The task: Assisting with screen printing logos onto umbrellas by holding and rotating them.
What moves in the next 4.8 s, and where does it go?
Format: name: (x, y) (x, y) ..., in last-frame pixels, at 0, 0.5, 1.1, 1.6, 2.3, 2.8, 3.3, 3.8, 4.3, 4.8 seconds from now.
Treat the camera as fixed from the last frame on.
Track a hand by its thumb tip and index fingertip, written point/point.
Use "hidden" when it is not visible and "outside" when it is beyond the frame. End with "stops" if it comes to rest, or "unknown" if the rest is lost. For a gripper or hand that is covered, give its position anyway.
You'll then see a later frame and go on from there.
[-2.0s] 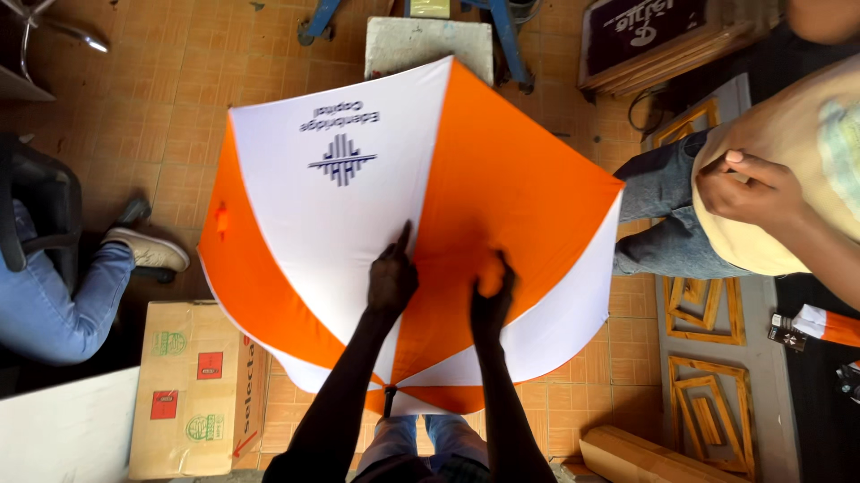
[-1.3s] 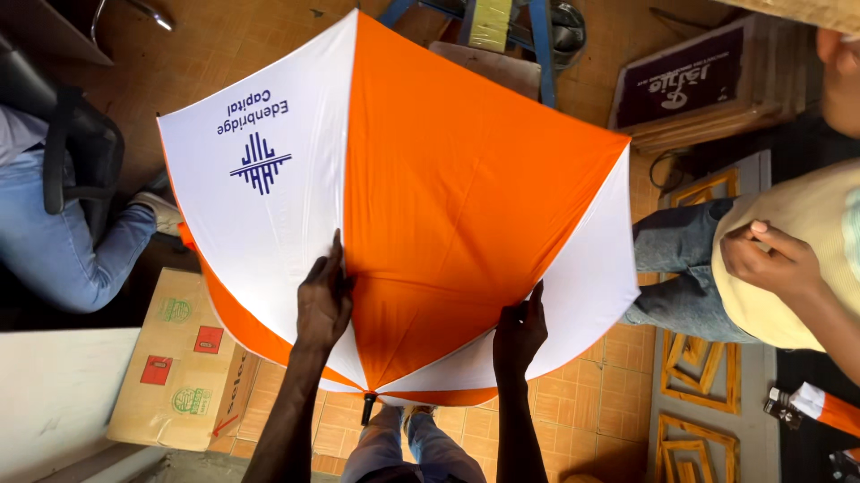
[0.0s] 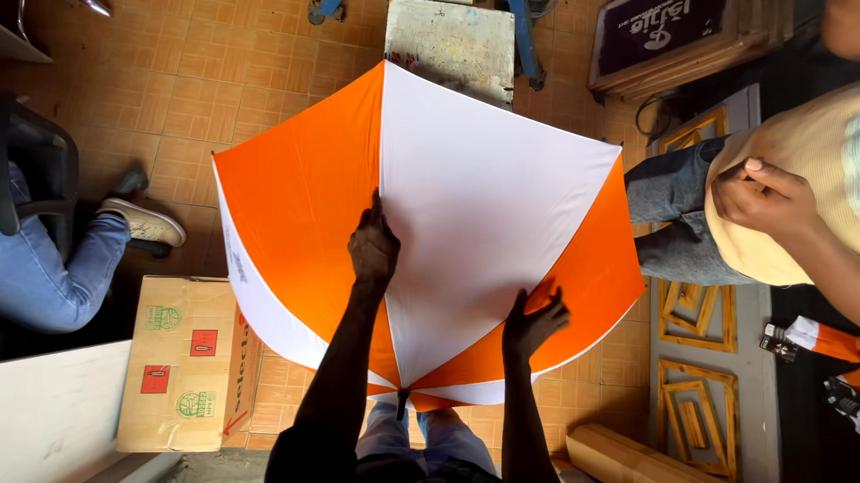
orange and white umbrella: (427, 241) (405, 235) (438, 242) (422, 238) (415, 236) (412, 237) (414, 246) stops
left hand: (381, 221)/(375, 194) (352, 228)/(341, 195) (353, 231)/(341, 198) (353, 217)/(342, 191) (351, 208)/(343, 187) (352, 206)/(345, 187) (352, 207)/(354, 199) (354, 224)/(358, 220) (357, 217)/(360, 215) (355, 216)/(359, 214)
right hand: (522, 292)/(557, 288) (524, 260)/(539, 231) (529, 244)/(539, 214) (520, 245)/(528, 214) (511, 238)/(520, 210) (511, 238)/(518, 209) (509, 237)/(515, 214) (511, 239)/(503, 244) (507, 243)/(506, 235) (505, 240)/(509, 225)

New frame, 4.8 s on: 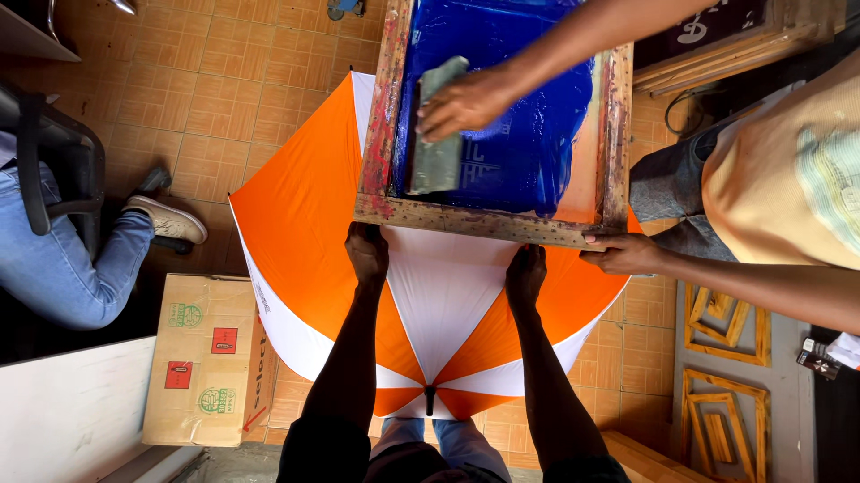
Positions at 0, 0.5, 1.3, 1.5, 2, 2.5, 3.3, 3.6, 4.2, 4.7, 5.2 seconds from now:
left hand: (371, 223)/(375, 220) (371, 221)/(376, 221) (372, 228)/(375, 219) (375, 228)/(377, 219) (376, 233)/(371, 215) (386, 258)/(373, 238) (394, 267)/(375, 249) (390, 270)/(378, 247) (402, 276)/(395, 251) (421, 282)/(414, 251) (420, 289)/(411, 260)
right hand: (525, 250)/(530, 234) (526, 249)/(533, 233) (525, 252)/(535, 233) (526, 252)/(535, 234) (523, 253)/(533, 234) (504, 281)/(524, 257) (503, 280)/(524, 255) (507, 283)/(526, 257) (527, 280)/(546, 253) (545, 286)/(564, 260) (555, 289)/(575, 261)

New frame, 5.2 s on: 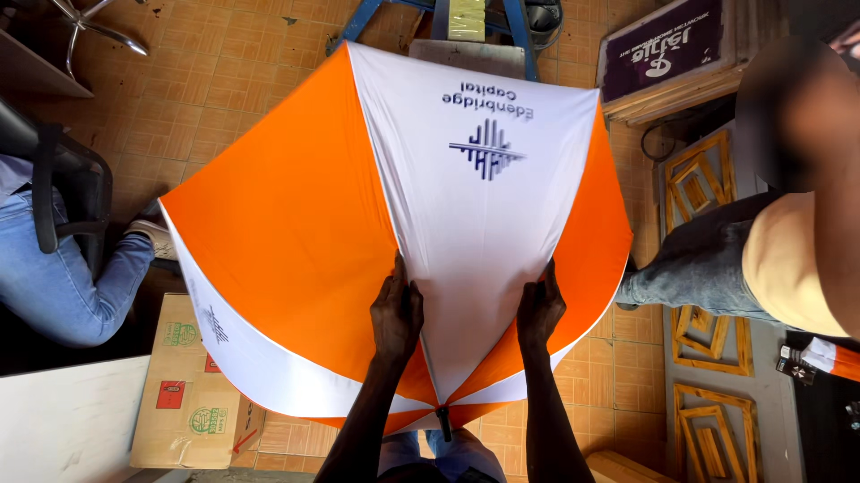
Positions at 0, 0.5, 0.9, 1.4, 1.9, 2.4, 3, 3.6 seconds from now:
orange and white umbrella: (406, 244) (407, 228) (403, 271) (404, 476) outside outside outside outside
left hand: (408, 283)/(399, 255) (373, 297)/(356, 269) (378, 373)/(349, 353) outside outside outside outside outside
right hand: (535, 288)/(553, 262) (523, 281)/(541, 251) (536, 293)/(548, 259) (527, 364)/(520, 330) outside outside outside outside

